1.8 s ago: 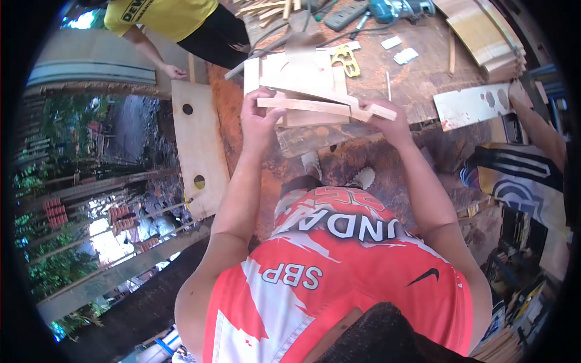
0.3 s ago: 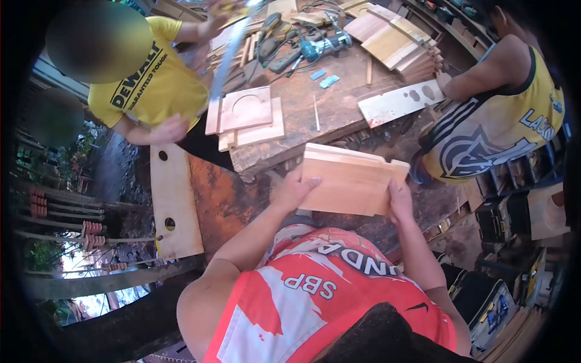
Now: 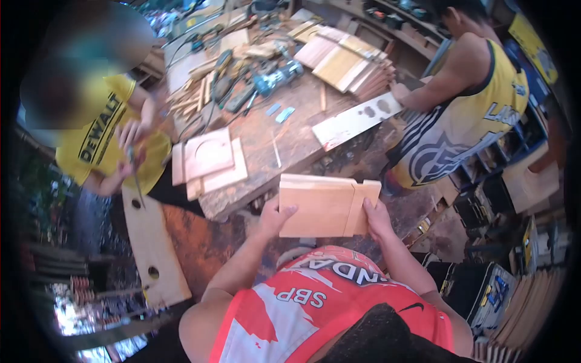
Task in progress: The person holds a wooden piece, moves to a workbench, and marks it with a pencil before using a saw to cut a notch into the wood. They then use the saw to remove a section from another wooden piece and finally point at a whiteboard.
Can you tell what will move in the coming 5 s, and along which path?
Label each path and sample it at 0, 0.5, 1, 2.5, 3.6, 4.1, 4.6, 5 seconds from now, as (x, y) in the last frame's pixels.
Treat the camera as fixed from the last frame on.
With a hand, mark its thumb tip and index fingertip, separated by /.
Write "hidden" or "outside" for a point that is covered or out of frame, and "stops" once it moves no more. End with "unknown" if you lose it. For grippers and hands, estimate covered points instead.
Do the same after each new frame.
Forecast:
pair of grooved wooden boards: (327, 207) (356, 193) (339, 190) (336, 122) (336, 202) (395, 163) (433, 135) (453, 119)
left hand: (295, 205)/(296, 198) (349, 199)/(344, 189) (323, 199)/(311, 194) (301, 126)/(309, 127) (349, 209)/(335, 214) (383, 215)/(374, 217) (463, 163)/(459, 163) (457, 123)/(451, 122)
right hand: (364, 199)/(360, 194) (420, 211)/(417, 204) (359, 127)/(351, 125) (407, 160)/(404, 154) (462, 171)/(463, 172) (467, 139)/(466, 142) (458, 106)/(456, 108) (461, 97)/(457, 97)

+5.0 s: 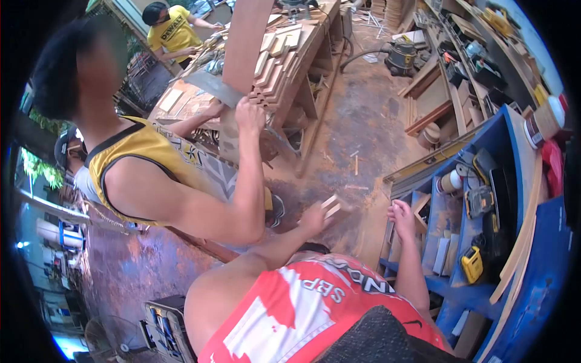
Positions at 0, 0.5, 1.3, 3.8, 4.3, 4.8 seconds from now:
pair of grooved wooden boards: (334, 209) (387, 108) (390, 52) hidden (298, 13) (299, 24)
left hand: (333, 217)/(327, 208) (389, 118)/(382, 117) (384, 56)/(378, 58) unknown
right hand: (394, 204)/(392, 200) (422, 143)/(422, 137) unknown

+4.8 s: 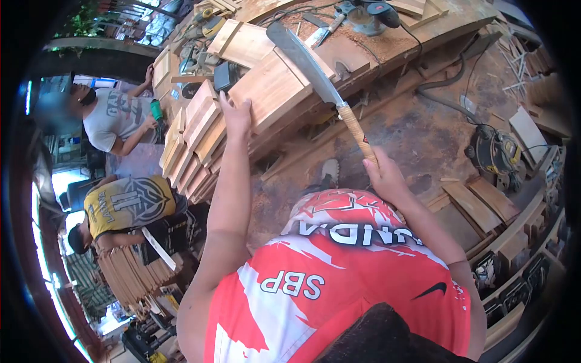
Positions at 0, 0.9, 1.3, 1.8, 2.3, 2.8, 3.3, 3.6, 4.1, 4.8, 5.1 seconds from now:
pair of grooved wooden boards: (277, 88) (283, 83) (283, 85) (278, 81) (280, 85) (291, 81) (279, 85) (306, 91) stops
pull saw with long rattan-wrapped handle: (339, 103) (331, 117) (329, 114) (325, 112) (317, 106) (353, 102) hidden hidden hidden hidden hidden
left hand: (245, 93)/(234, 90) (282, 85)/(259, 67) (282, 84)/(259, 67) (282, 84)/(259, 67) (283, 85)/(260, 68) (281, 84)/(262, 67) (342, 121)/(351, 105) (437, 223)/(450, 221) unknown
right hand: (366, 160)/(368, 149) (355, 179)/(359, 151) (355, 176)/(356, 143) (351, 175)/(346, 142) (345, 169)/(337, 136) (370, 175)/(382, 145) unknown

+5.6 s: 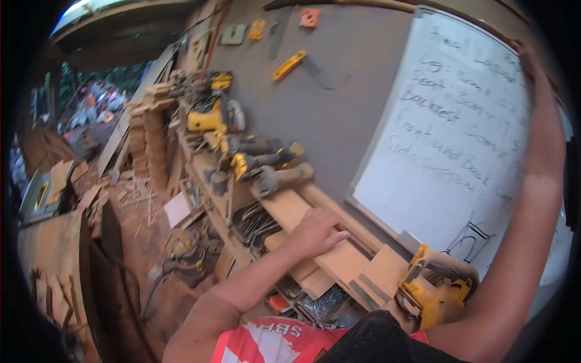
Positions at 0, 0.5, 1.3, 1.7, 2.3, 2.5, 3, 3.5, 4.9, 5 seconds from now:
left hand: (343, 232)/(337, 225) (344, 234)/(336, 226) (343, 240)/(335, 230) (335, 248)/(329, 239) outside unknown

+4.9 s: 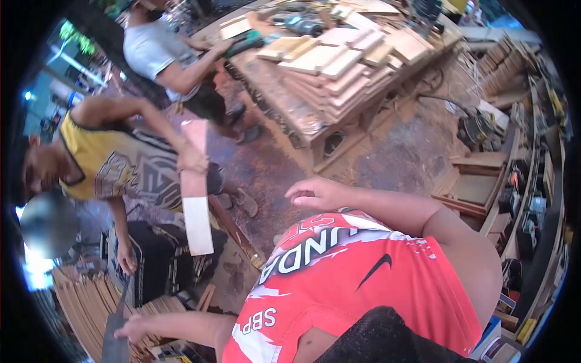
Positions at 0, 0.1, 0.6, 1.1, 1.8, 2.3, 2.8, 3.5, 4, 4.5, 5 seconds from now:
dark wide-bladed hand saw: (116, 334) (111, 330) (360, 56) (449, 60) (427, 42) (424, 40) stops
left hand: (115, 327)/(121, 326) (117, 328)/(123, 326) (380, 63)/(378, 61) (430, 55)/(414, 42) (414, 47)/(398, 31) unknown
right hand: (297, 202)/(288, 195) (323, 192)/(313, 185) (393, 129)/(399, 103) (455, 94)/(452, 94) (449, 65)/(446, 62) (448, 64)/(444, 60) (447, 64)/(441, 51) (444, 63)/(438, 49) (443, 63)/(439, 55) stops

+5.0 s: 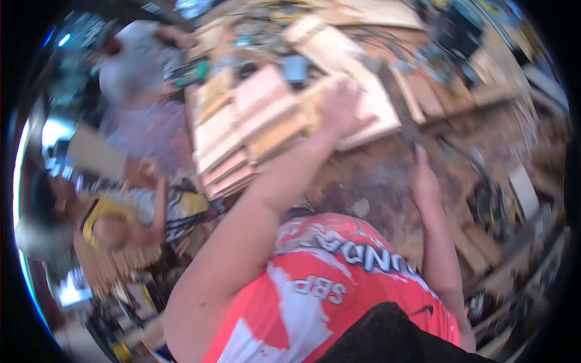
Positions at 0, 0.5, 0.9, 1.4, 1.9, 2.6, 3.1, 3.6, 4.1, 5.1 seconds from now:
pair of grooved wooden boards: (374, 107) (365, 109) (375, 109) (373, 109) (371, 110) (377, 114) stops
dark wide-bladed hand saw: (399, 104) (400, 110) (403, 113) (398, 103) (395, 99) (400, 111) (400, 109) (398, 104) (399, 106) (404, 117)
right hand: (414, 161)/(419, 146) (415, 166)/(420, 145) (420, 162)/(423, 155) (416, 159)/(418, 138) (412, 152)/(418, 132) (412, 161)/(418, 143) (408, 162)/(415, 145) (410, 161)/(415, 140) (410, 167)/(415, 142) (414, 179)/(417, 154)

